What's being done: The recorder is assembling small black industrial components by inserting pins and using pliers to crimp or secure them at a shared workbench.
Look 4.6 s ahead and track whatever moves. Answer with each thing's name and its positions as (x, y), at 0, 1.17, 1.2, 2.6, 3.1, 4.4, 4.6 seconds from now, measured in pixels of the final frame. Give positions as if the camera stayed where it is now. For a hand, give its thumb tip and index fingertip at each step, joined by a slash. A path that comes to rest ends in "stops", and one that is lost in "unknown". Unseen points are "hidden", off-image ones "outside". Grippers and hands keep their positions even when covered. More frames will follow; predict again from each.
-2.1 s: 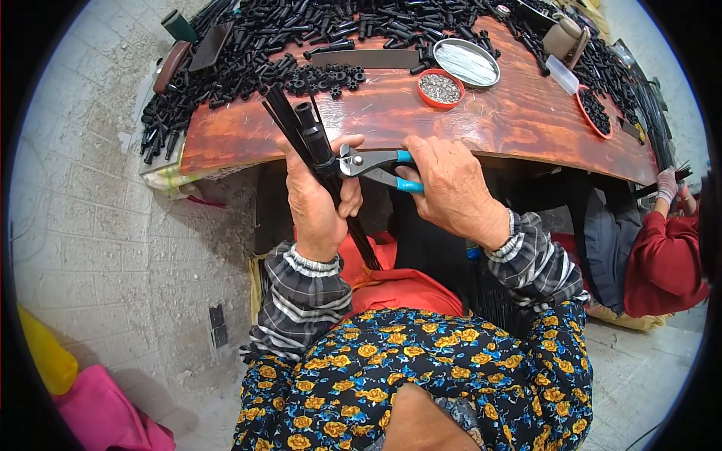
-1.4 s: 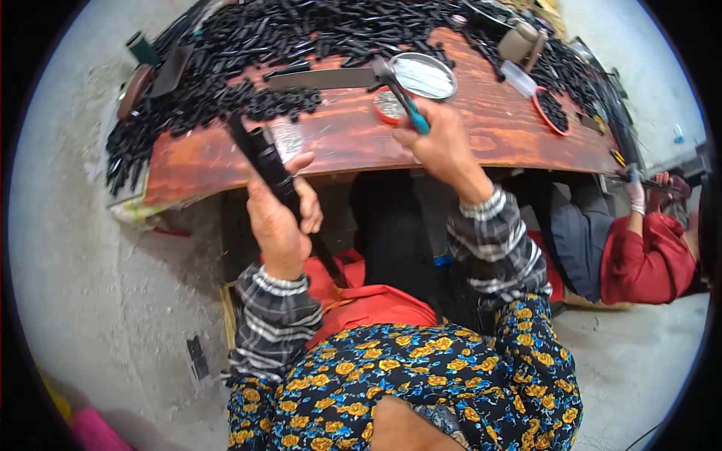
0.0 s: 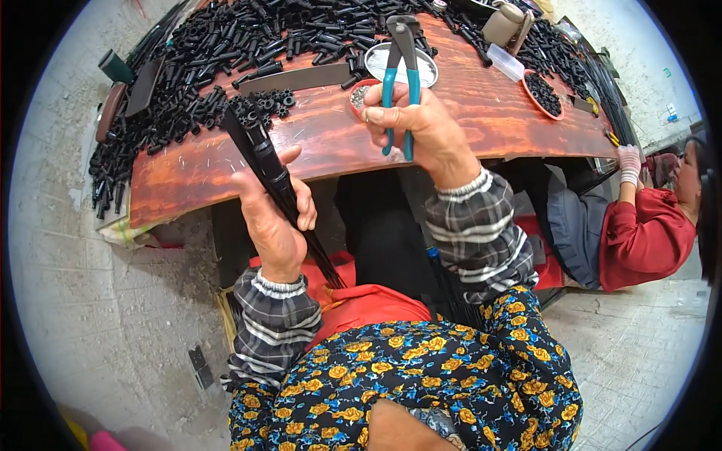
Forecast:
bundle of black umbrella ribs: (284, 194) (289, 207) (287, 208) (291, 209) (290, 211) (279, 214) (265, 217)
teal-handled pliers: (402, 73) (341, 126) (342, 125) (366, 141) (371, 145) (335, 134) (351, 174)
left hand: (235, 175)/(300, 153) (318, 200)/(304, 158) (315, 198)/(303, 157) (240, 180)/(302, 157) (237, 181)/(299, 158) (216, 185)/(299, 152) (211, 189)/(287, 162)
right hand: (368, 113)/(364, 103) (323, 200)/(310, 185) (322, 199)/(309, 186) (303, 179)/(307, 166) (306, 181)/(311, 168) (300, 188)/(307, 182) (353, 191)/(364, 180)

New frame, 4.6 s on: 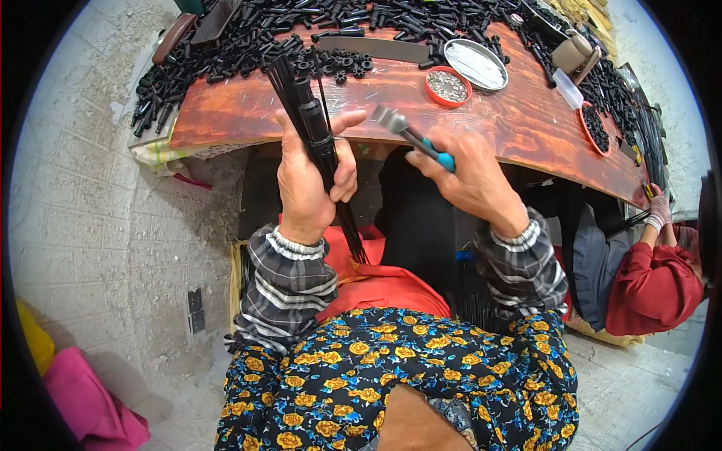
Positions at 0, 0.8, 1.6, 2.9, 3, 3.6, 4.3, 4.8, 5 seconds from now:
bundle of black umbrella ribs: (324, 160) (322, 162) (329, 165) (188, 175) (264, 165) (395, 158) (378, 152) (379, 144) (375, 145)
teal-handled pliers: (420, 142) (386, 146) (386, 143) (399, 97) stops
left hand: (278, 117)/(358, 115) (270, 121)/(366, 131) (285, 113)/(368, 123) (43, 174)/(58, 146) (88, 171)/(106, 147) (332, 170)/(341, 160) (387, 92)/(369, 47) (363, 35)/(375, 54) (356, 40)/(362, 55)
right hand: (415, 160)/(428, 153) (424, 147)/(428, 134) (428, 150)/(442, 144) (347, 276)/(348, 265) (338, 246)/(330, 217) (365, 226)/(368, 220) (389, 79)/(376, 70) (366, 69)/(385, 73) (362, 70)/(379, 80)

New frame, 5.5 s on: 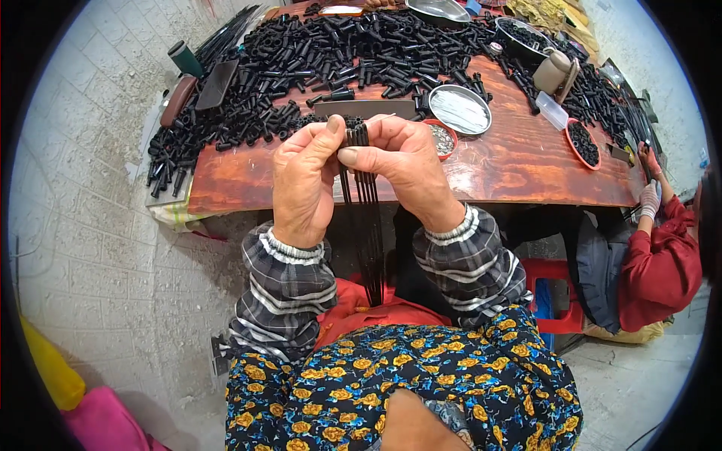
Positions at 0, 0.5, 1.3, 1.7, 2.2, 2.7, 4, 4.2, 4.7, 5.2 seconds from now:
bundle of black umbrella ribs: (365, 212) (361, 216) (369, 207) (371, 200) (371, 192) (376, 197) (380, 207) (367, 216) (360, 223) (362, 224)
black notched plastic ring: hidden hidden hidden hidden hidden (293, 147) (292, 122) (311, 105) (319, 115) (325, 123)
left hand: (330, 121)/(340, 129) (325, 136)/(328, 127) (349, 142)/(353, 125) (277, 159)/(275, 150) (291, 146)/(289, 137) (293, 154)/(292, 144) (280, 119)/(293, 107) (300, 102)/(317, 93) (302, 103)/(329, 92) (311, 109)/(318, 101)
right hand: (347, 155)/(353, 150) (338, 159)/(360, 162) (365, 141)/(354, 129) (373, 130)/(364, 128) (378, 131)/(366, 130) (381, 133)/(369, 129) (381, 149)/(370, 143) (354, 166)/(344, 164) (336, 166)/(328, 166) (335, 161)/(333, 166)

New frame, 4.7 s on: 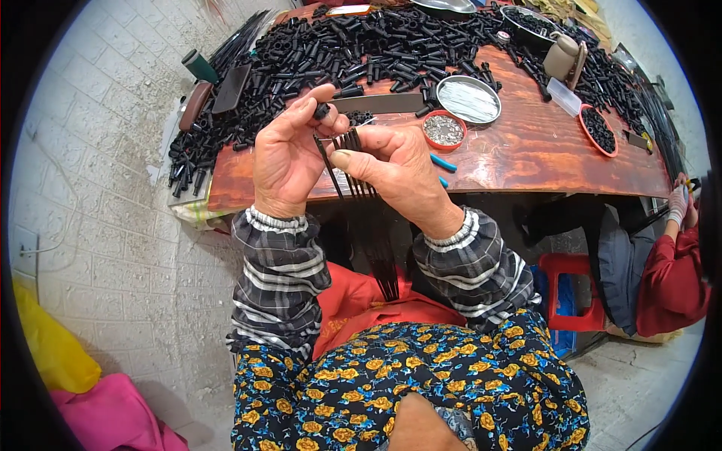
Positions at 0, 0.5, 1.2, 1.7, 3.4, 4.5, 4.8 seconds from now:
bundle of black umbrella ribs: (364, 212) (367, 212) (365, 210) (361, 209) (347, 249) (365, 218) (367, 215)
black notched plastic ring: (320, 110) (327, 118) (332, 124) (331, 124) (299, 174) (346, 122) (353, 119)
left hand: (303, 100)/(329, 89) (312, 105)/(319, 97) (318, 104)/(324, 102) (319, 109)/(324, 113) (282, 184)/(313, 154) (318, 147)/(322, 132) (339, 137)/(342, 131)
right hand: (338, 158)/(332, 158) (337, 153)/(337, 158) (332, 146)/(349, 160) (331, 149)/(340, 150) (308, 209)/(344, 213) (347, 149)/(358, 161) (352, 147)/(364, 159)

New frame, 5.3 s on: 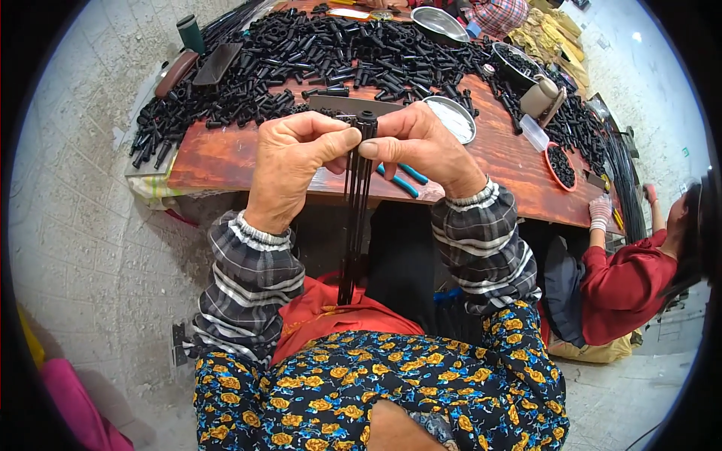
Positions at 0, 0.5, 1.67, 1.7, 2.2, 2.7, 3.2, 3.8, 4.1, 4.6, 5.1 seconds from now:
bundle of black umbrella ribs: (355, 207) (360, 211) (321, 197) (320, 200) (322, 204) (306, 226) (289, 218) (305, 225) (312, 223) (308, 227) (326, 238)
teal-handled pliers: (397, 175) (397, 175) (397, 175) (397, 175) (386, 163) (377, 154) (375, 208) (352, 206) (355, 205) (354, 207) (377, 234)
black notched plastic ring: (367, 117) (375, 125) (318, 170) (317, 173) (319, 187) (297, 209) (285, 206) (301, 211) (310, 211) (306, 216) (325, 233)
left hand: (352, 136)/(352, 137) (365, 144)/(371, 140) (296, 158)/(344, 187) (292, 160)/(342, 190) (289, 175)/(330, 203) (277, 207)/(315, 215) (259, 188)/(308, 196) (276, 189)/(324, 185) (287, 191)/(329, 186) (281, 197)/(326, 192) (355, 250)/(352, 213)
right hand: (362, 148)/(354, 152) (375, 157)/(359, 168) (324, 231)/(322, 222) (327, 234)/(321, 223) (344, 203)/(347, 178) (381, 203)/(383, 151) (388, 227)/(380, 208) (377, 208)/(369, 180) (371, 205)/(363, 176) (370, 205)/(364, 184) (407, 255)/(386, 225)

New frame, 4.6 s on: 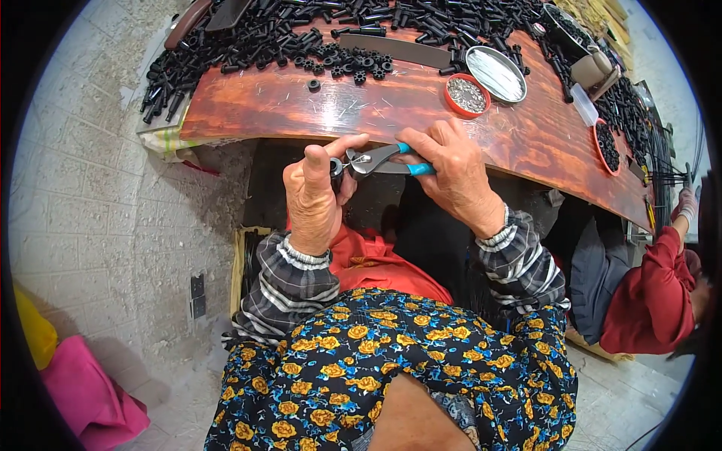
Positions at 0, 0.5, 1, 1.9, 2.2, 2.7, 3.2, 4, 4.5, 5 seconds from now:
bundle of black umbrella ribs: (336, 180) (357, 194) (346, 190) (362, 179) (350, 169) (344, 161) (333, 160) (366, 160) (384, 155) (399, 159)
teal-handled pliers: (390, 159) (416, 192) (406, 183) (422, 191) (408, 171) (401, 157) (449, 112) (438, 63) (472, 57) (521, 111)
black notched plastic ring: (334, 167) (357, 188) (346, 185) (362, 173) (348, 155) (341, 146) (331, 143) (358, 132) (374, 120) (396, 125)
left hand: (304, 145)/(358, 140) (390, 210)/(389, 166) (389, 214)/(384, 170) (386, 189)/(399, 163) (307, 108)/(387, 144) (299, 106)/(377, 131) (285, 112)/(359, 124) (345, 133)/(378, 138) (357, 118)/(387, 129) (383, 120)/(409, 123)
right hand: (409, 157)/(404, 133) (447, 219)/(426, 182) (442, 209)/(426, 167) (452, 229)/(439, 207) (429, 202)/(412, 166) (421, 164)/(420, 132) (438, 141)/(454, 136) (455, 83)/(456, 80) (471, 86)/(468, 80) (457, 137)/(459, 114)

